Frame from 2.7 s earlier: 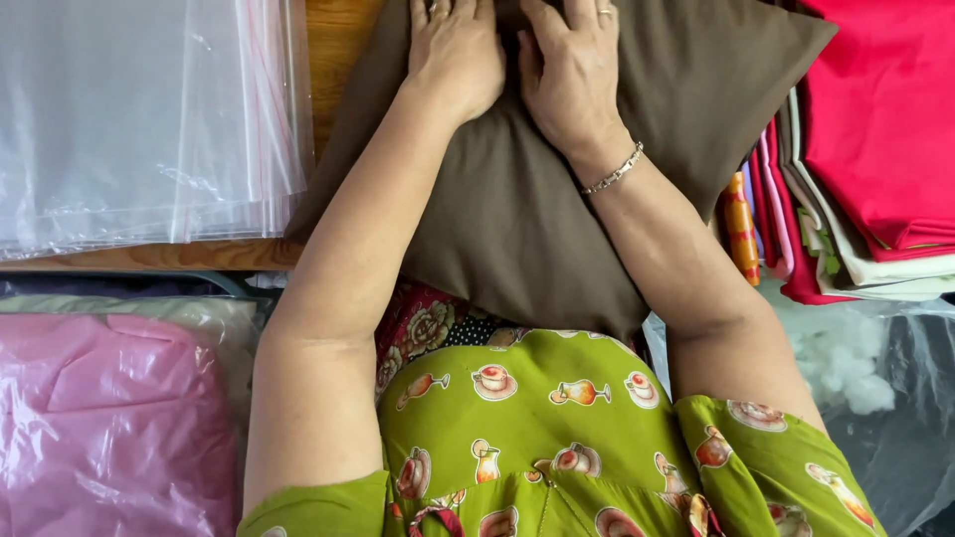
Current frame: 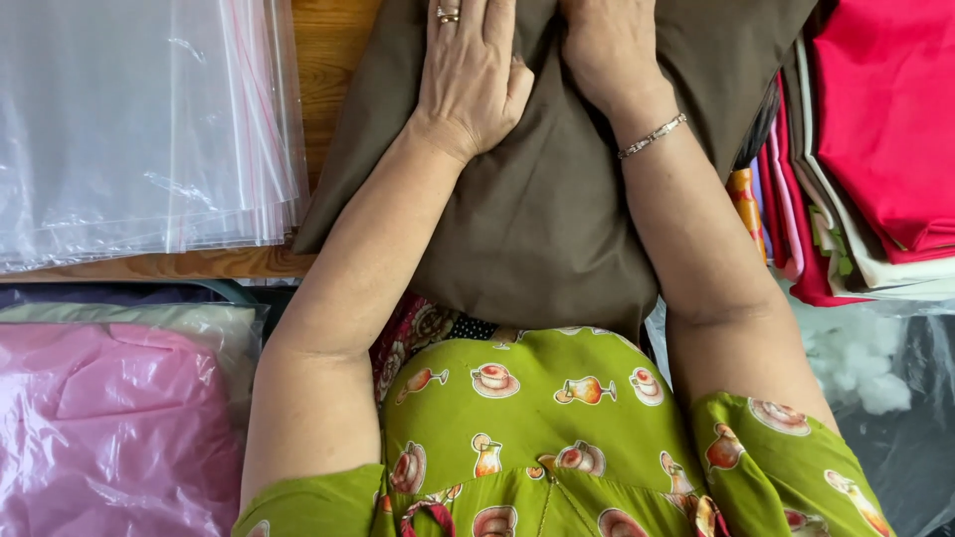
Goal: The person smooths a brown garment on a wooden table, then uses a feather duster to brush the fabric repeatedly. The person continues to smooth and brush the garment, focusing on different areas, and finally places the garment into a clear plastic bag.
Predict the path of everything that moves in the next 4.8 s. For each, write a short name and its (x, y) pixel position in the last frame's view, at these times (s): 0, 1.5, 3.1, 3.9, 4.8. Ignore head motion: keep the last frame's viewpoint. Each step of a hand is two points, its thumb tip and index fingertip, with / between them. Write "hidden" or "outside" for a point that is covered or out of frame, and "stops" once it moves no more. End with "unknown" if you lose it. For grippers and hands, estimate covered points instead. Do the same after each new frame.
brown fabric cushion: (552, 127) (548, 117) (534, 109) (544, 121) (570, 110)
left hand: (520, 59)/outside (530, 21)/outside (459, 105)/(450, 53) (451, 90)/(452, 51) (455, 109)/(459, 67)
right hand: (588, 15)/(581, 21) (504, 42)/outside (523, 69)/(518, 33) (443, 171)/(460, 158) (487, 143)/(490, 65)

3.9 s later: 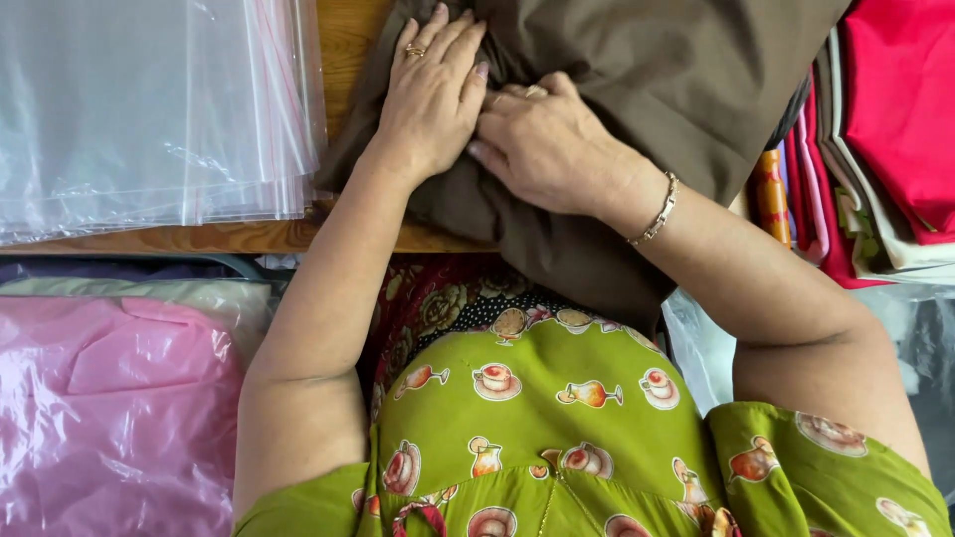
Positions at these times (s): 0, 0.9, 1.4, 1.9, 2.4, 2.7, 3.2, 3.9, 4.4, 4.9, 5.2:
brown fabric cushion: (579, 97) (604, 86) (605, 82) (607, 75) (606, 72) (606, 72) (606, 72) (606, 72) (614, 76) (717, 84) (712, 61)
left hand: (482, 64)/(482, 24) (485, 85)/(489, 41) (503, 99)/(511, 18) (497, 79)/(490, 10) (497, 63)/(489, 2) (499, 63)/(488, 4) (491, 60)/(485, 2) (502, 76)/(495, 4) (516, 74)/(501, 8) (607, 72)/(604, 17) (597, 89)/(595, 11)
right hand: (472, 147)/(488, 136) (517, 119)/(522, 39) (543, 124)/(536, 38) (533, 144)/(517, 83) (566, 114)/(552, 120) (562, 126)/(559, 137) (528, 115)/(527, 70) (589, 93)/(621, 1) (755, 64)/(730, 48) (697, 57)/outside (632, 33)/outside

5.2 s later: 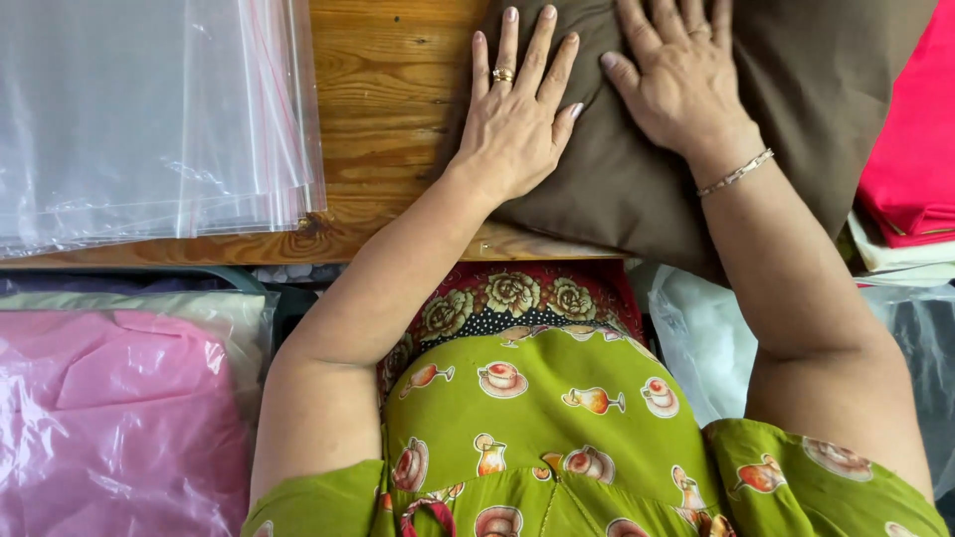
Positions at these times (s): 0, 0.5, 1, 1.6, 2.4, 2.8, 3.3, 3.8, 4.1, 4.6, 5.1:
brown fabric cushion: (686, 78) (693, 77) (693, 73) (695, 76) (700, 80) (699, 81) (709, 74) (700, 62) (699, 67) (699, 66) (689, 83)
left hand: (580, 104)/(577, 30) (577, 92)/(560, 43) (575, 102)/(555, 27) (570, 112)/(550, 36) (576, 110)/(547, 25) (581, 96)/(535, 16) (561, 73)/(515, 8) (579, 93)/(529, 18) (584, 98)/(526, 16) (581, 93)/(526, 10) (525, 76)/(529, 55)
right hand: (612, 51)/outside (623, 49)/outside outside (569, 56)/(560, 16) (582, 75)/(588, 27) (580, 72)/(581, 20) (600, 51)/outside (547, 38)/outside (554, 29)/outside (558, 55)/outside (587, 172)/(576, 145)

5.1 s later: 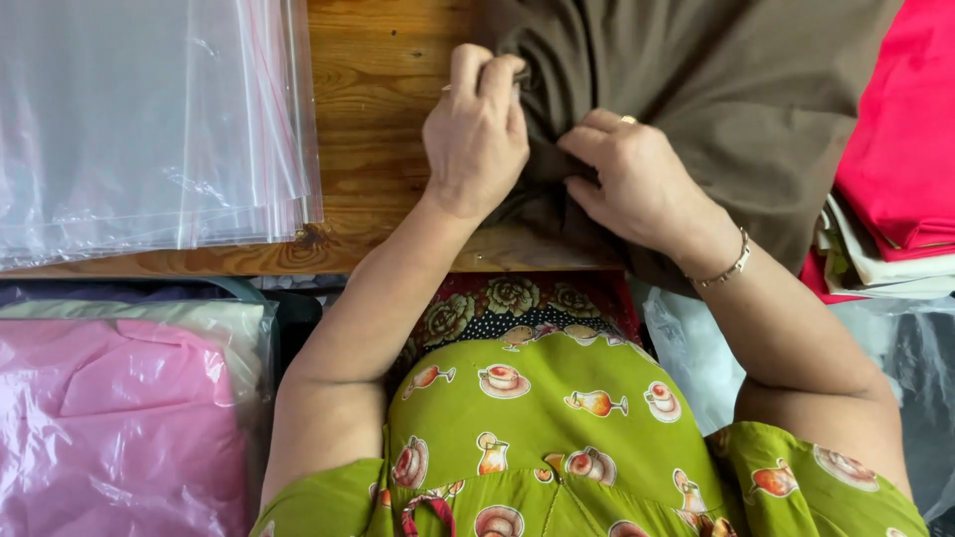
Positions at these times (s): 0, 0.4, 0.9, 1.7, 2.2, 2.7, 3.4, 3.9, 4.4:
brown fabric cushion: (679, 98) (624, 105) (623, 106) (630, 104) stops
left hand: (512, 95)/(515, 76) (565, 94)/(522, 26) (559, 110)/(526, 33) (545, 116)/(520, 40) (522, 115)/(497, 58) (196, 63)/(128, 48) (294, 78)/(178, 28) (298, 91)/(218, 49) (304, 85)/(254, 64)
right hand: (575, 189)/(564, 162) (607, 123)/(629, 51) (602, 101)/(619, 47) (549, 92)/(559, 24) (543, 119)/(551, 51) (546, 121)/(556, 53) (535, 147)/(541, 70) (425, 174)/(402, 106) (428, 178)/(410, 116)

